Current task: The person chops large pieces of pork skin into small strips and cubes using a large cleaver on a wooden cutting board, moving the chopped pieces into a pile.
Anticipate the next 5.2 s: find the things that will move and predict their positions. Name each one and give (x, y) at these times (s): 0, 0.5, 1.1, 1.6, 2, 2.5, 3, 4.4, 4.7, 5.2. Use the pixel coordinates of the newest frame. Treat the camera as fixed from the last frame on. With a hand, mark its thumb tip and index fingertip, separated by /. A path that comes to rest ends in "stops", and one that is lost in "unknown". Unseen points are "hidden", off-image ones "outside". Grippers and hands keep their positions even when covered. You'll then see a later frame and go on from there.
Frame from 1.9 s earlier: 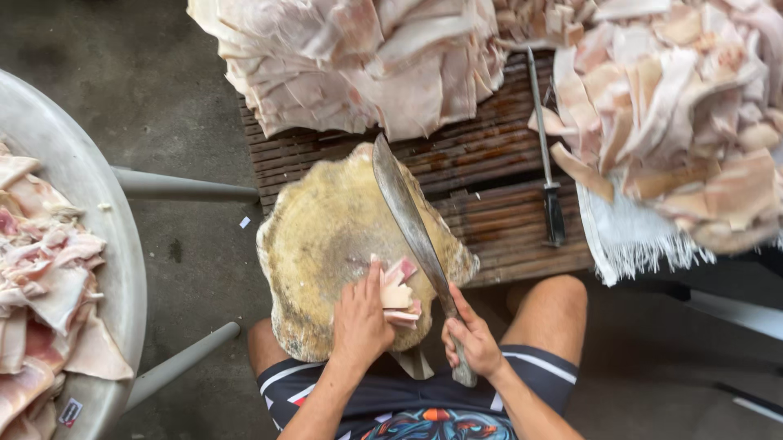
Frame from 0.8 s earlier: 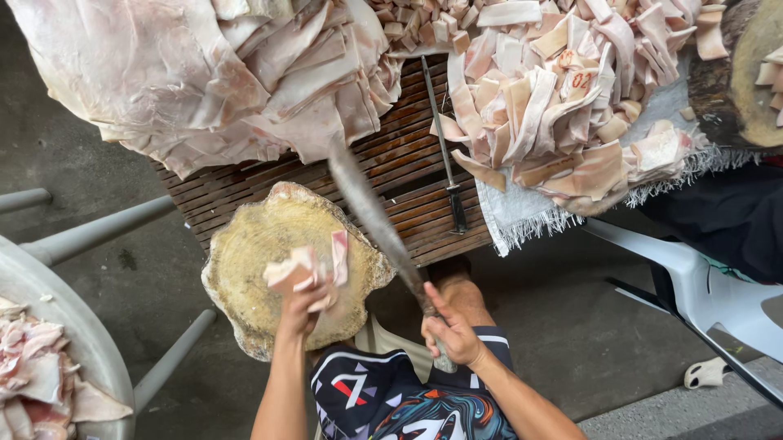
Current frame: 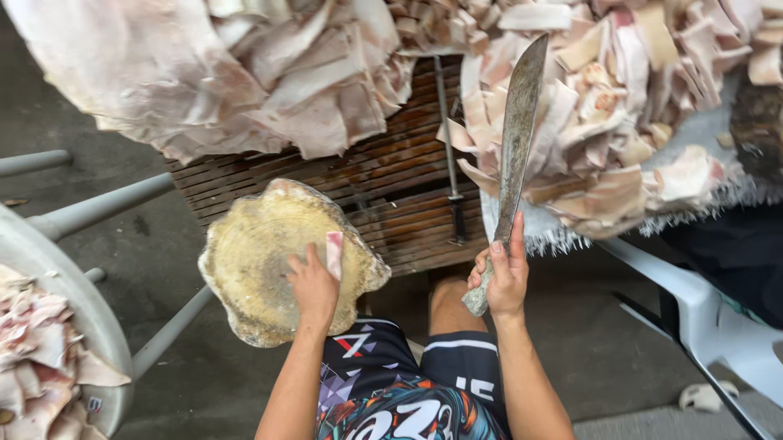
large cleaver: (514, 165) (500, 172) (426, 212) (353, 262) (374, 282) (379, 300) (365, 293) (369, 288) (313, 318) (282, 361)
single pink pork skin strip: (334, 254) (354, 245) hidden hidden hidden hidden hidden hidden hidden hidden
pale pork skin sheet: (110, 61) (110, 61) (110, 61) (215, 86) (171, 241) (270, 295) (280, 341) (274, 320) (288, 303) (287, 302)
left hand: (327, 268)/(314, 239) (375, 246)/(357, 231) (225, 118)/(232, 121) (219, 90)/(229, 87) (181, 306)/(178, 293) (226, 350)/(221, 326) (255, 367)/(244, 355) (208, 355)/(206, 340) (219, 329)/(212, 316) (223, 325)/(213, 313)
right hand: (496, 247)/(522, 215) (489, 266)/(513, 227) (426, 299)/(447, 249) (387, 339)/(388, 290) (411, 356)/(403, 307) (398, 351)/(387, 326) (392, 345)/(381, 318) (389, 347)/(387, 314) (371, 379)/(366, 358) (357, 413)/(345, 402)

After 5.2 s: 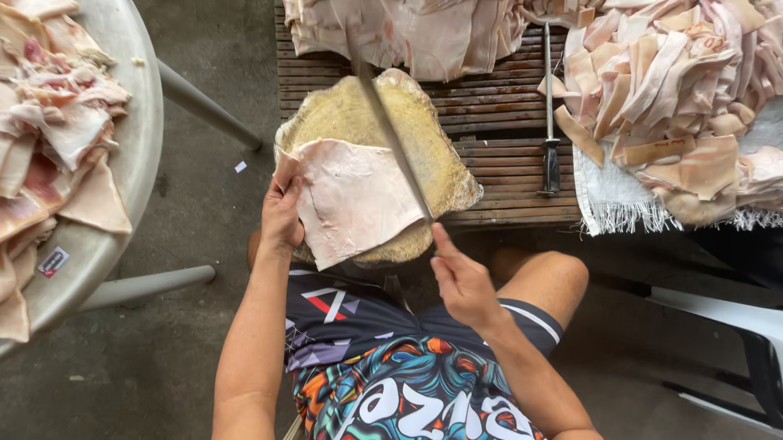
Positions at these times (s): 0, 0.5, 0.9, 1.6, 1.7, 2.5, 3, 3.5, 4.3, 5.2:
large cleaver: (398, 153) (393, 188) (387, 164) (399, 158) (384, 181) (401, 164) (397, 158) (399, 175) (418, 145) (380, 183)
pale pork skin sheet: (352, 198) (348, 198) (357, 203) (362, 202) (357, 199) (353, 200) (357, 220) (353, 207) (360, 200) (365, 206)
left hand: (298, 174)/(296, 158) (294, 172)/(290, 155) (312, 179)/(306, 161) (315, 181)/(309, 163) (315, 182)/(308, 164) (324, 210)/(319, 200) (325, 249)/(326, 227) (330, 244)/(330, 226) (327, 225)/(325, 207) (337, 222)/(338, 212)
right hand: (438, 261)/(441, 225) (424, 266)/(421, 236) (426, 260)/(426, 227) (439, 278)/(436, 256) (422, 268)/(418, 238) (434, 249)/(435, 215) (449, 283)/(454, 247) (433, 264)/(433, 230) (459, 287)/(470, 256) (415, 264)/(413, 232)

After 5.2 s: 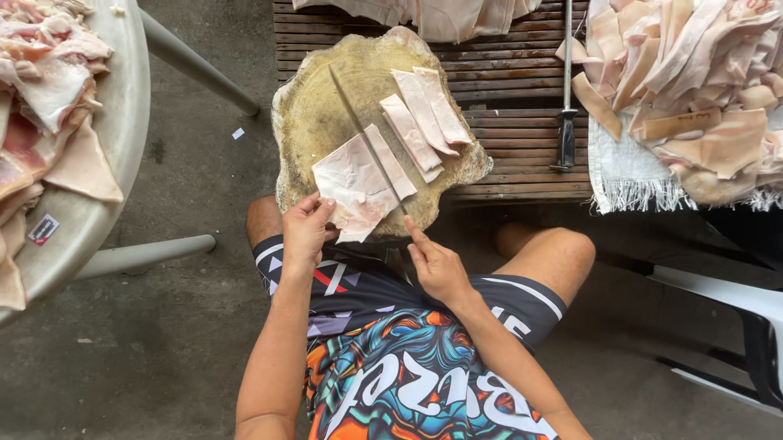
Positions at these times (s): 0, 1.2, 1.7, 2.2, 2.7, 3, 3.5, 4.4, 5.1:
large cleaver: (377, 159) (392, 146) (379, 122) (386, 156) (375, 149) (383, 152) (353, 149) (346, 176) (436, 162)
pale pork skin sheet: (360, 183) (353, 164) (348, 178) (345, 177) (352, 186) (348, 182) (350, 181) (338, 184) hidden
left hand: (331, 199)/(332, 189) (338, 158)/(333, 150) (336, 200)/(335, 195) (340, 206)/(341, 204) (341, 205)/(349, 212) (345, 208)/(353, 215) (335, 204)/(337, 211) (318, 199)/(318, 202) (383, 177)/(387, 165)
right hand: (411, 244)/(410, 211) (427, 227)/(428, 192) (432, 258)/(436, 219) (424, 249)/(422, 215) (429, 275)/(433, 250) (428, 248)/(427, 215) (418, 271)/(418, 243) (397, 260)/(391, 226) (459, 272)/(466, 232)

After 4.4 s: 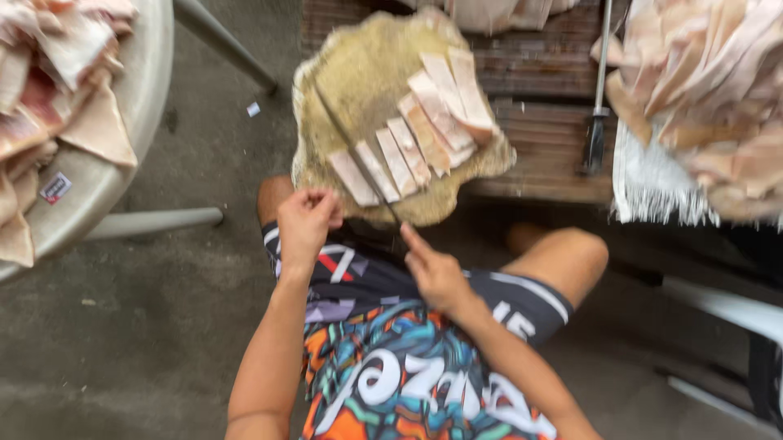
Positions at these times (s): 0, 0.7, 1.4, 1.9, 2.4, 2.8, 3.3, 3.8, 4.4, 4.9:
large cleaver: (365, 169) (456, 162) (416, 178) (425, 170) (431, 154) (446, 135) (525, 124) (553, 129) (480, 143) (495, 125)
bunch of pale pork skin strips: (422, 132) (422, 132) (422, 132) (422, 132) (422, 132) (422, 132) (428, 132) (439, 140) (427, 177) (440, 144)
left hand: (334, 190)/(334, 192) (400, 174)/(404, 162) (409, 183)/(407, 187) (415, 188)/(413, 193) (327, 179)/(340, 160) (148, 77)/(136, 60) (391, 165)/(361, 134) (437, 161)/(480, 116) (402, 201)/(455, 150) (434, 160)/(430, 136)
right hand: (408, 257)/(404, 222) (470, 274)/(480, 235) (449, 285)/(452, 250) (447, 276)/(451, 244) (447, 260)/(455, 223) (458, 249)/(471, 209) (504, 230)/(528, 197) (518, 226)/(545, 198) (491, 210)/(495, 178) (504, 213)/(511, 179)

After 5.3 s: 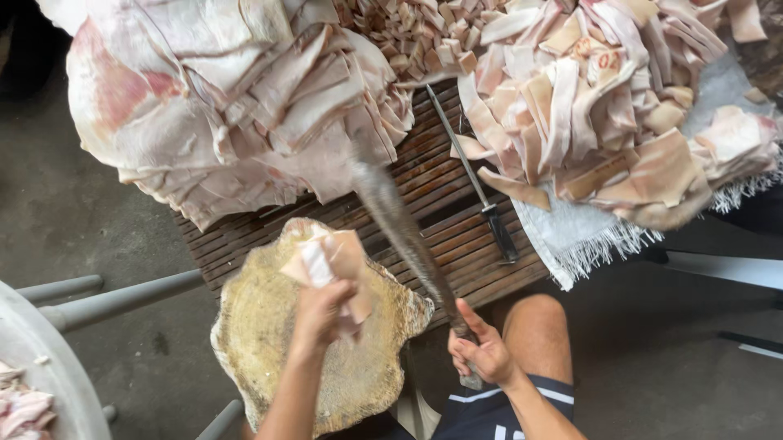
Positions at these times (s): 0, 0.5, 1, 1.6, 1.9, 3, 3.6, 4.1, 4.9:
large cleaver: (414, 254) (625, 64) (321, 89) (181, 20) (225, 71) (341, 260) (368, 294) (380, 289) (385, 285)
bunch of pale pork skin strips: (328, 269) (565, 21) hidden hidden hidden hidden hidden hidden hidden
pork skin sheet with red patch: (128, 92) (128, 92) (128, 92) (148, 76) (139, 99) (320, 302) (325, 311) (316, 354) (322, 345)
left hand: (353, 286)/(344, 265) (516, 54)/(520, 56) (173, 118)/(148, 144) (155, 96)/(133, 98) (148, 150)/(123, 136) (335, 367)/(323, 344) (319, 339)/(272, 324) (316, 408)/(320, 382) (383, 349)/(346, 313)
right hand: (460, 346)/(464, 301) (584, 207)/(626, 159) (372, 201)/(370, 148) (232, 97)/(209, 32) (276, 155)/(272, 102) (390, 329)/(383, 286) (407, 352)/(403, 307) (417, 347)/(413, 304) (423, 343)/(419, 301)

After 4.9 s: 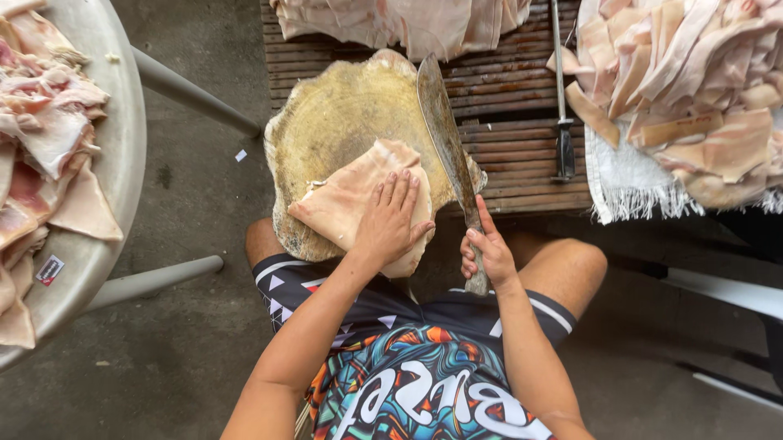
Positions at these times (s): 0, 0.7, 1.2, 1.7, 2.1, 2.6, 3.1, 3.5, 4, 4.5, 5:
large cleaver: (455, 165) (452, 160) (450, 158) (452, 158) (436, 157) (438, 158) (396, 164) (421, 131) (424, 160) (391, 168) (391, 174)
pork skin sheet with red patch: (367, 205) (368, 205) (362, 201) (373, 206) (343, 161) (346, 198) (349, 204) (343, 205) (336, 205) (354, 199) (355, 200)
left hand: (432, 220)/(410, 174) (436, 181)/(398, 137) (431, 220)/(394, 169) (372, 255)/(398, 233) (311, 173)/(302, 170) (315, 206)/(312, 181) (320, 218)/(315, 201) (317, 217)/(313, 198) (314, 213)/(313, 199) (331, 211)/(325, 194) (331, 211)/(329, 194)
right hand: (470, 231)/(478, 196) (468, 230)/(476, 194) (468, 229)/(475, 191) (469, 220)/(473, 186) (458, 219)/(462, 186) (451, 232)/(459, 196) (426, 254)/(426, 219) (444, 269)/(451, 247) (443, 253)/(449, 220) (421, 260)/(421, 224) (422, 261)/(421, 229)

